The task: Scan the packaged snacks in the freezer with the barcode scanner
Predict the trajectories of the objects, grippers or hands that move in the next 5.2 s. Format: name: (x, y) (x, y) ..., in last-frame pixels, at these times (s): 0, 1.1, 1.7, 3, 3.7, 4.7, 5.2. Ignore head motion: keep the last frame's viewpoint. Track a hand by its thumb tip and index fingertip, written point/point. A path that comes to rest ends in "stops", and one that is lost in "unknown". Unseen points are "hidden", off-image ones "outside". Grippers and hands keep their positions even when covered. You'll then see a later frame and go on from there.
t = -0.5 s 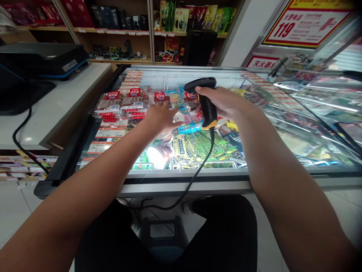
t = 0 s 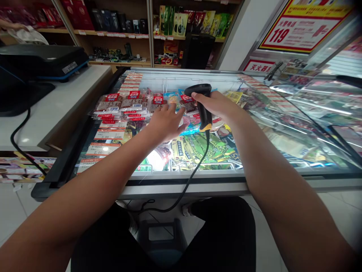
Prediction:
black and yellow barcode scanner: (203, 105) (216, 109) (218, 100) (204, 103) (215, 105) (223, 106) hidden
clear snack packet with red label: (188, 103) (180, 104) (181, 103) (156, 100) stops
clear snack packet with red label: hidden hidden (197, 105) (188, 105) (178, 101) (175, 98) (175, 98)
clear snack packet with red label: hidden hidden hidden hidden (203, 111) (191, 104) (191, 103)
left hand: (187, 124)/(183, 108) (187, 127)/(187, 113) (182, 118)/(185, 108) (185, 128)/(190, 113) (192, 126)/(187, 112) (198, 133)/(193, 115) unknown
right hand: (191, 93)/(197, 102) (199, 96)/(202, 110) (207, 84)/(206, 101) (195, 89)/(197, 103) (202, 89)/(202, 106) (211, 89)/(209, 103) unknown

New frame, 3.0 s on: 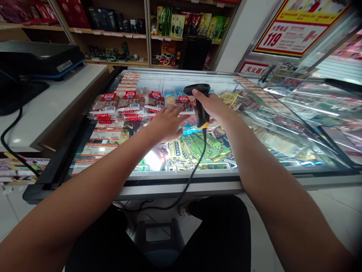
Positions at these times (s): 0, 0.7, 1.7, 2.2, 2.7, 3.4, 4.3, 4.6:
black and yellow barcode scanner: (200, 104) (210, 105) (219, 107) hidden hidden (217, 105) (212, 106) (212, 106)
clear snack packet with red label: (154, 100) (154, 100) (154, 100) (154, 100) (154, 100) hidden (128, 103) (130, 103)
clear snack packet with red label: (184, 105) (175, 102) (172, 99) (172, 99) (172, 99) hidden (141, 102) (139, 100)
clear snack packet with red label: hidden (199, 111) (188, 105) (187, 104) (187, 103) (184, 103) (148, 97) (147, 98)
left hand: (182, 128)/(187, 114) (189, 126)/(184, 112) (194, 133)/(190, 115) unknown
right hand: (192, 89)/(194, 103) (199, 90)/(198, 106) (207, 90)/(205, 104) unknown

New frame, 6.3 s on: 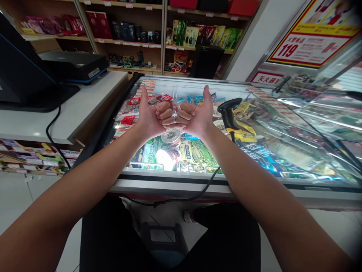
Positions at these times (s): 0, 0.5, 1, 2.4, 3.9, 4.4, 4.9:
black and yellow barcode scanner: (228, 113) (228, 113) (229, 118) (143, 72) (177, 113) (178, 113) (165, 99)
clear snack packet with red label: (165, 100) (165, 100) hidden (165, 106) (209, 95) (211, 95) (213, 101)
left hand: (141, 82)/(156, 111) (140, 85)/(153, 110) (168, 86)/(167, 115) (153, 75)/(152, 83) (181, 99)/(182, 119) (184, 96)/(184, 119) (164, 82)/(174, 100)
right hand: (209, 82)/(195, 111) (210, 81)/(195, 109) (218, 85)/(220, 95) (170, 98)/(179, 108) (221, 81)/(222, 93) (223, 84)/(223, 94) unknown

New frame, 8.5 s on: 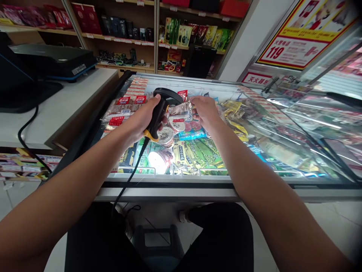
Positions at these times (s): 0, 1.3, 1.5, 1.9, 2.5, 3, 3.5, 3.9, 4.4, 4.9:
black and yellow barcode scanner: (159, 110) (122, 97) (117, 95) (126, 97) (139, 100) (141, 102) (156, 104) (162, 108) stops
clear snack packet with red label: hidden hidden hidden (157, 109) (162, 107) (164, 108) (179, 85) (182, 85) stops
clear snack packet with red label: (181, 107) (212, 109) (212, 109) (212, 109) (212, 109) (212, 109) hidden hidden hidden hidden
right hand: (190, 101)/(189, 102) (212, 96)/(218, 83) (176, 104)/(177, 99) (166, 109)/(169, 108) (171, 108)/(178, 115) (171, 109)/(178, 117) (188, 91)/(191, 101) (191, 90)/(194, 100) stops

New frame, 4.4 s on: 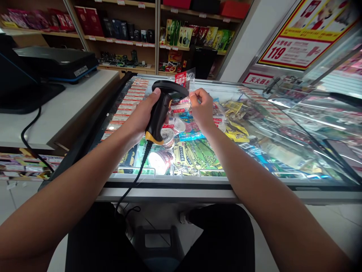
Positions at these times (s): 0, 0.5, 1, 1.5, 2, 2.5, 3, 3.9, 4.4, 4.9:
clear snack packet with red label: (183, 85) (184, 86) (183, 85) (193, 89) (194, 108) (203, 107) hidden hidden hidden hidden
clear snack packet with red label: (141, 106) (141, 106) (141, 106) (141, 106) (141, 106) (141, 106) (141, 106) (185, 101) (189, 98) (206, 109)
left hand: (157, 83)/(171, 100) (154, 84)/(170, 101) (157, 84)/(171, 101) (158, 83)/(168, 108) (162, 88)/(168, 112) (159, 86)/(166, 111) (156, 81)/(164, 106) (161, 89)/(175, 108) (159, 86)/(170, 106) (157, 87)/(163, 107)
right hand: (192, 92)/(192, 101) (192, 91)/(191, 101) (193, 92)/(194, 101) (203, 90)/(205, 99) (190, 110)/(199, 102) (197, 112)/(206, 102) unknown

